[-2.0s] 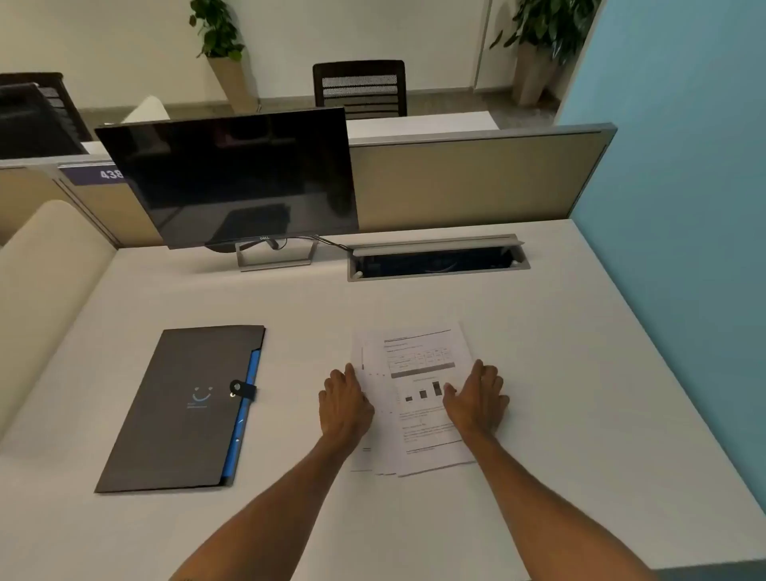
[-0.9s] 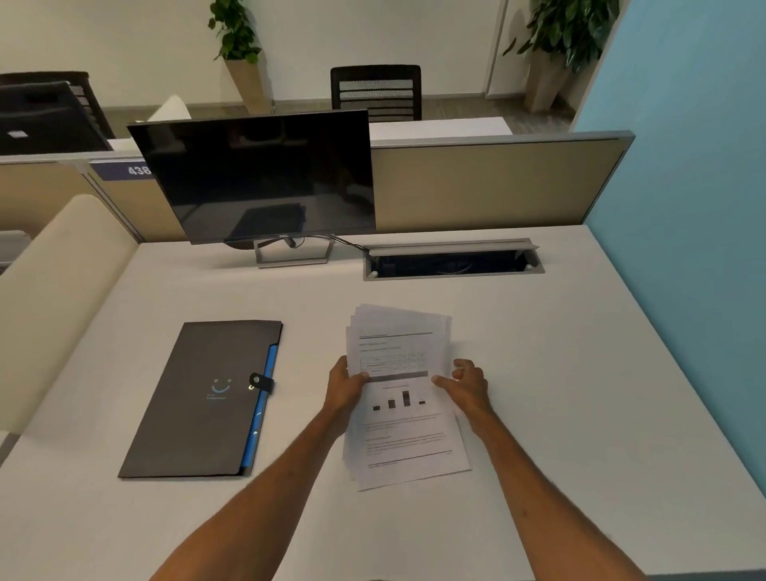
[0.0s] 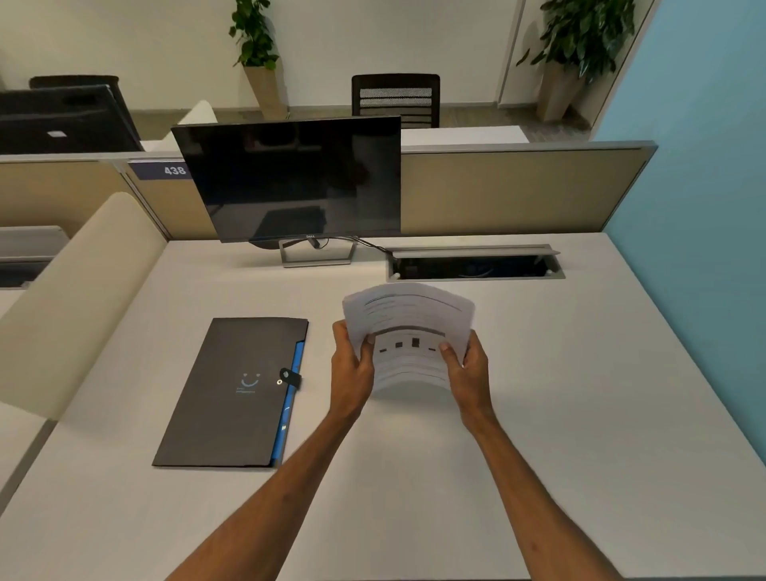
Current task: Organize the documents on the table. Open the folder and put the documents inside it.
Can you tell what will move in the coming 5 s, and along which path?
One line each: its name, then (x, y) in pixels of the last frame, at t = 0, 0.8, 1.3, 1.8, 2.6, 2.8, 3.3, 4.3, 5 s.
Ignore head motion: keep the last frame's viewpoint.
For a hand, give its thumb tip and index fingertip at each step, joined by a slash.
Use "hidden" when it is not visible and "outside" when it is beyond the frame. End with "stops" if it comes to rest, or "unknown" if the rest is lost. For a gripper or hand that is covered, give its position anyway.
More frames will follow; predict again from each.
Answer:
stack of printed papers: (409, 339) (416, 338) (399, 381) (392, 392) (407, 401) (406, 402) (407, 402) (387, 410) (332, 377)
gray folder with blue dividers: (237, 388) (237, 388) (237, 388) (239, 389) (261, 364) (261, 366) (257, 366) (266, 353) (257, 353)
left hand: (372, 334)/(362, 317) (373, 334)/(371, 318) (352, 356)/(346, 350) (276, 391)/(253, 376) (286, 395)/(281, 365) (283, 403)/(276, 368) (249, 406)/(252, 367) (211, 338)/(224, 313) (215, 340)/(227, 313)
right hand: (444, 343)/(450, 325) (452, 348)/(453, 338) (437, 374)/(433, 382) (429, 384)/(426, 387) (445, 404)/(442, 407) (445, 405)/(440, 408) (445, 402)/(441, 408) (426, 404)/(421, 403) (378, 366)/(366, 363)

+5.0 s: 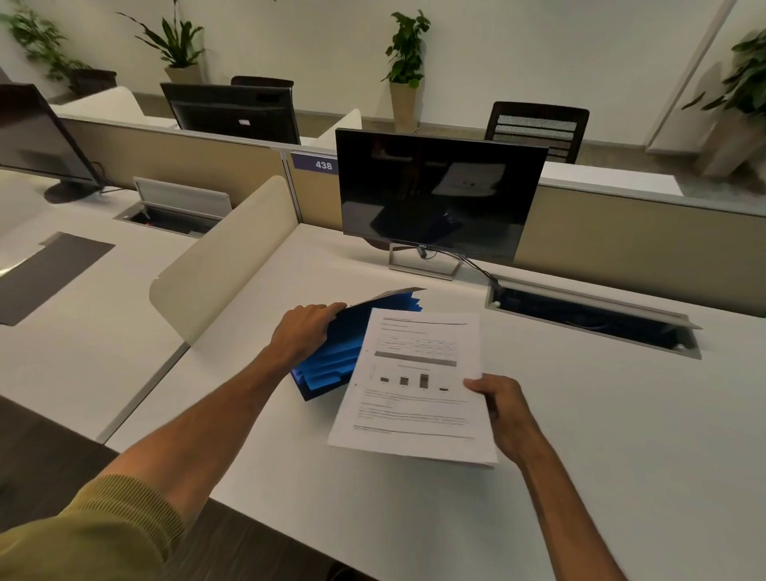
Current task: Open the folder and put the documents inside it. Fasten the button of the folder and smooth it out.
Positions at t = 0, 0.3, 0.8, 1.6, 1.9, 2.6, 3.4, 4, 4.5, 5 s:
stack of printed papers: (419, 382) (394, 360) (387, 355) hidden hidden hidden hidden hidden hidden hidden
gray folder with blue dividers: (353, 339) (351, 337) (357, 342) (358, 354) (357, 352) (363, 373) (375, 376) stops
left hand: (326, 316)/(341, 297) (330, 318)/(340, 300) (345, 332)/(352, 309) (360, 348)/(357, 341) (365, 359)/(362, 345) (394, 393)/(388, 376) (400, 400)/(409, 377) (402, 389)/(410, 360) (396, 385)/(405, 354) (399, 397)/(410, 369)
right hand: (467, 386)/(454, 380) (440, 372)/(436, 363) (411, 370)/(407, 364) (381, 363)/(386, 366) (384, 358)/(383, 365) (433, 395)/(439, 380) (430, 392)/(431, 375) (423, 397)/(423, 368) (425, 395)/(423, 367) (422, 396)/(420, 373)

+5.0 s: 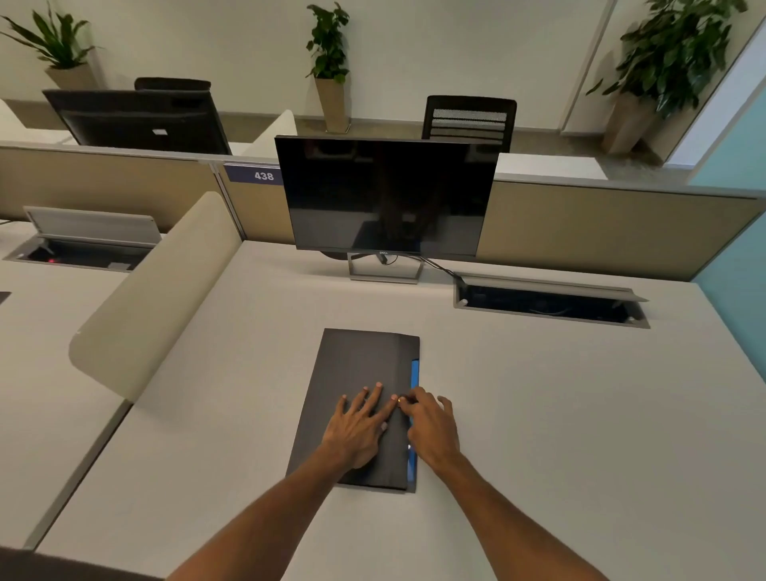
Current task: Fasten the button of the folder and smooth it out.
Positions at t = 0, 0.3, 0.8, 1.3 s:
gray folder with blue dividers: (360, 404) (363, 404) (348, 389) (289, 354)
left hand: (387, 420)/(393, 388) (369, 417)/(360, 385) (341, 408)/(330, 376) (275, 373)/(270, 346)
right hand: (411, 415)/(405, 391) (416, 423)/(414, 391) (378, 413)/(386, 382) (313, 374)/(325, 347)

